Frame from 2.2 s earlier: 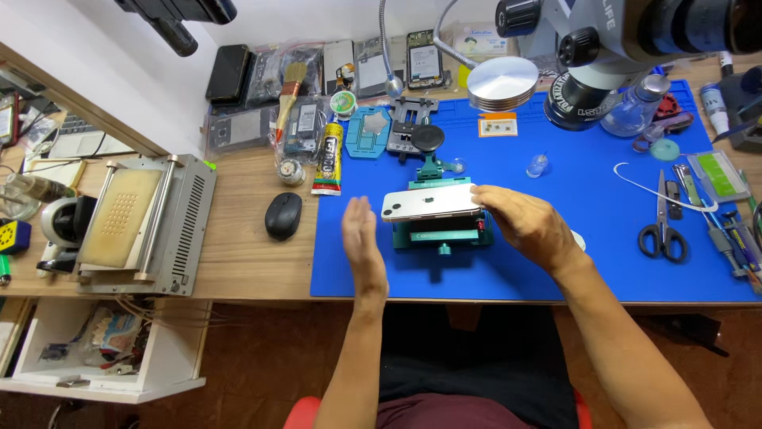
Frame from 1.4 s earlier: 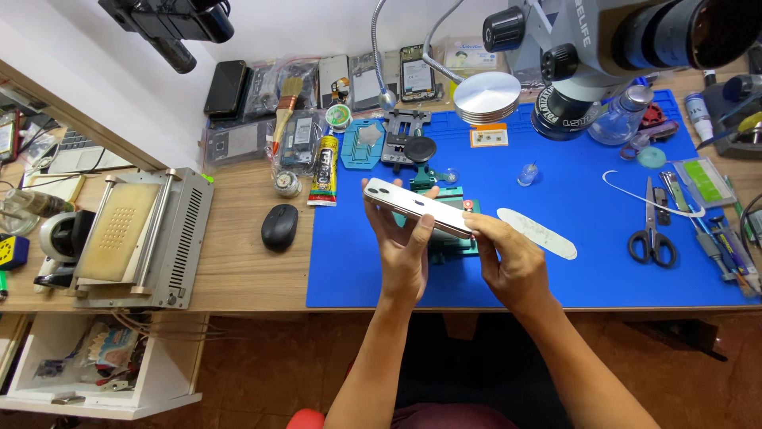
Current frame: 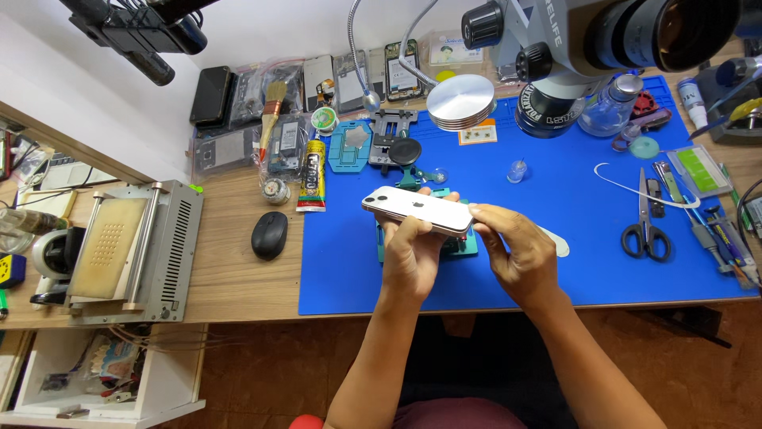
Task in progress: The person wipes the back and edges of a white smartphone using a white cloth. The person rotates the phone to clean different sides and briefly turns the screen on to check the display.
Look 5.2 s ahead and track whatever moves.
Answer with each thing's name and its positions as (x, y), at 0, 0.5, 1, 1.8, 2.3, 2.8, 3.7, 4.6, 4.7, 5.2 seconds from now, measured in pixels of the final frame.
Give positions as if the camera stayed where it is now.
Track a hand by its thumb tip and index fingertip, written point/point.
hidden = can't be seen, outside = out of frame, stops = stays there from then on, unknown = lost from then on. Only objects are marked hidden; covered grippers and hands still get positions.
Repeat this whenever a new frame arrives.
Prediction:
white smartphone: (417, 210) (423, 210) (418, 208) (423, 209) (422, 208) (421, 208) (401, 208) stops
left hand: (433, 234)/(394, 196) (417, 229)/(417, 195) (413, 232)/(422, 195) (408, 226)/(424, 195) (408, 225)/(433, 194) (403, 226)/(431, 193) (414, 232)/(399, 193) (452, 232)/(385, 189) stops
right hand: (476, 227)/(472, 219) (482, 217)/(476, 211) (477, 213)/(467, 213) (484, 211)/(481, 212) (482, 213)/(481, 210) (480, 214)/(479, 209) (451, 238)/(441, 225) (459, 226)/(455, 219) stops

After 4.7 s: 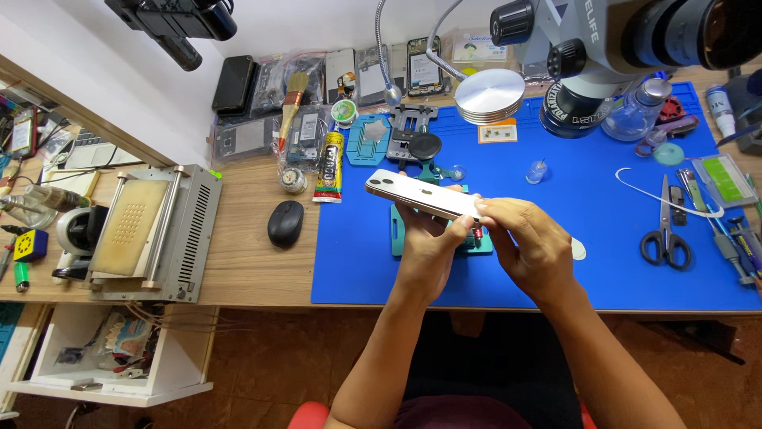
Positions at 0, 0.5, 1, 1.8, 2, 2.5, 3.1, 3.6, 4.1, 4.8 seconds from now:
white smartphone: (423, 197) (425, 196) (421, 190) (438, 188) (440, 189) (443, 191) (442, 192) (435, 187) stops
flat white oblong pry tool: (577, 248) (577, 248) (577, 248) (556, 209) (505, 205) (488, 211) (479, 213) hidden hidden hidden
left hand: (473, 226)/(404, 180) (475, 222)/(406, 180) (472, 212)/(395, 178) (484, 213)/(422, 174) (493, 219)/(418, 177) (490, 219)/(421, 165) (493, 219)/(422, 167) (489, 214)/(404, 171) (491, 215)/(408, 176) (494, 220)/(414, 177)
right hand: (481, 222)/(478, 213) (483, 217)/(481, 212) (526, 199)/(520, 192) (543, 203)/(538, 200) (510, 211)/(506, 212) (500, 217)/(496, 223) (491, 217)/(485, 224) (495, 211)/(490, 215) (491, 212)/(486, 215) (479, 215)/(478, 217)

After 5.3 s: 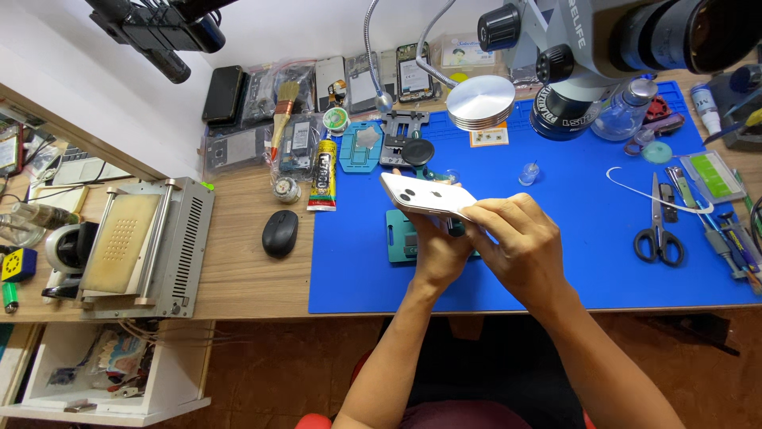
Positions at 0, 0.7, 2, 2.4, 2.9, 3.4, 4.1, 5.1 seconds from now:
white smartphone: (430, 197) (417, 193) (423, 206) (422, 205) (405, 211) (410, 220) (396, 215) (273, 289)
flat white oblong pry tool: hidden (506, 194) (480, 214) (475, 211) (523, 255) (505, 275) (515, 261) (378, 212)
green phone clamp fixture: (436, 238) (436, 238) (436, 238) (436, 238) (436, 238) (436, 238) (436, 238) (350, 242)
left hand: (485, 223)/(403, 183) (456, 213)/(407, 174) (410, 224)/(449, 202) (418, 229)/(443, 204) (426, 259)/(422, 190) (436, 281)/(421, 190) (424, 268)/(414, 187) (297, 344)/(282, 258)
right hand: (469, 220)/(467, 221) (510, 199)/(506, 201) (481, 221)/(483, 221) (485, 216)/(477, 217) (495, 217)/(488, 208) (473, 250)/(493, 267) (486, 238)/(474, 227) (356, 222)/(362, 216)

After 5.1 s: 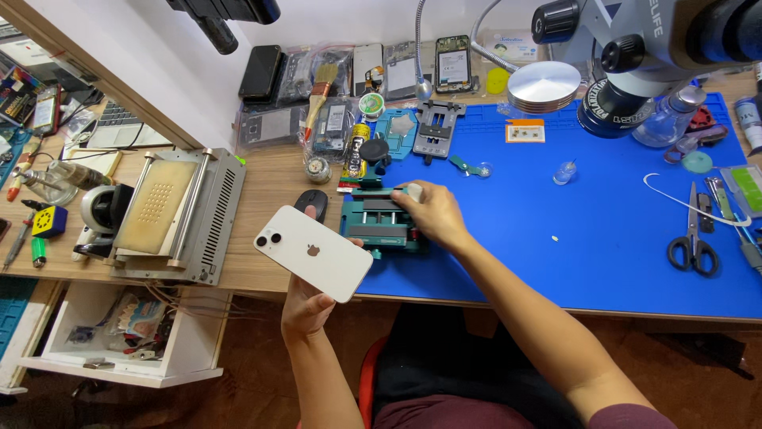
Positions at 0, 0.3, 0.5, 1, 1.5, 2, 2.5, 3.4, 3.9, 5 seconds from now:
white smartphone: (313, 253) (344, 243) (382, 227) (459, 202) (472, 195) (469, 193) (486, 179) (477, 181) (454, 191) (470, 183)
flat white oblong pry tool: (413, 193) (453, 226) (486, 254) (533, 257) (543, 249) (537, 247) (549, 227) (523, 229) (539, 213) (550, 215)
green phone clamp fixture: (381, 222) (363, 220) stops
left hand: (334, 308)/(322, 225) (373, 296)/(344, 213) (400, 284)/(380, 187) (477, 259)/(473, 168) (486, 249)/(491, 163) (483, 252)/(488, 166) (480, 230)/(462, 166) (501, 206)/(456, 175) (481, 207)/(447, 184) (500, 203)/(450, 177)
right hand: (391, 201)/(396, 197) (388, 199)/(393, 181) (466, 227)/(447, 228) (509, 239)/(489, 233) (519, 234)/(502, 230) (513, 235)/(496, 225) (519, 221)/(512, 206) (520, 220)/(510, 203) (547, 221)/(530, 190) (509, 210)/(514, 212)

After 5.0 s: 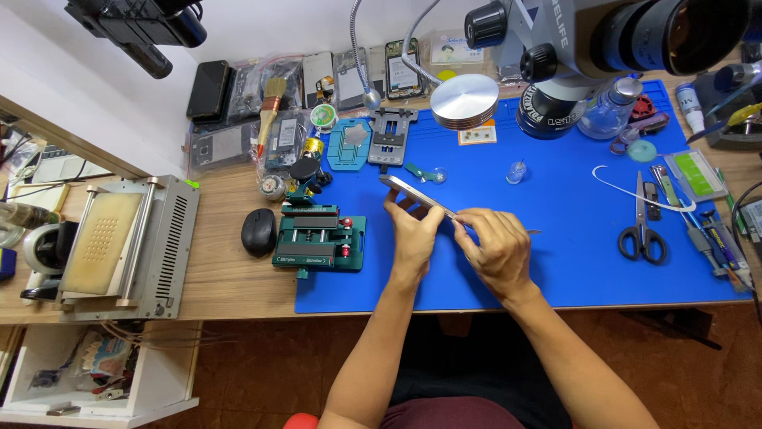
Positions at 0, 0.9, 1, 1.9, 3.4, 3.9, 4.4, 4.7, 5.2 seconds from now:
flat white oblong pry tool: (494, 226) (489, 225) (483, 222) (495, 223) (485, 233) (488, 235) (483, 243) stops
left hand: (447, 216)/(400, 192) (450, 221)/(398, 196) (447, 220)/(398, 195) (438, 208)/(395, 187) (432, 198)/(399, 186) (406, 196)/(398, 195) (397, 196)/(409, 184) (396, 198)/(411, 179) (397, 196)/(412, 174)
right hand: (455, 224)/(460, 225) (454, 220)/(456, 224) (458, 216)/(459, 220) (467, 216)/(469, 216) (456, 227)/(460, 228) (460, 228)/(463, 227) (470, 220)/(469, 225) stops

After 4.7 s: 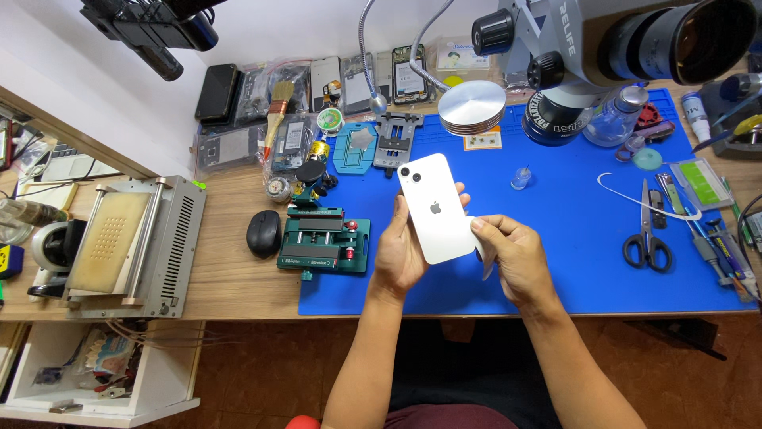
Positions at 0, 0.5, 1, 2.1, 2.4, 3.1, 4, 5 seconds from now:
white smartphone: (436, 209) (434, 208) (435, 210) (418, 208) (422, 208) stops
flat white oblong pry tool: (486, 250) (485, 251) (477, 237) (463, 227) (476, 226) (486, 219) (492, 214) (480, 208)
left hand: (402, 201)/(418, 183) (403, 200)/(418, 178) (403, 202)/(424, 181) (415, 201)/(419, 195) (424, 203)/(417, 191) (466, 234)/(413, 198) (467, 234)/(432, 202) (418, 231)/(443, 206)
right hand: (473, 228)/(472, 232) (473, 227)/(473, 233) (474, 227)/(473, 231) (453, 255)/(443, 244) (460, 249)/(452, 240) (471, 238)/(463, 230) (470, 236)/(466, 227) (488, 215)/(475, 208)

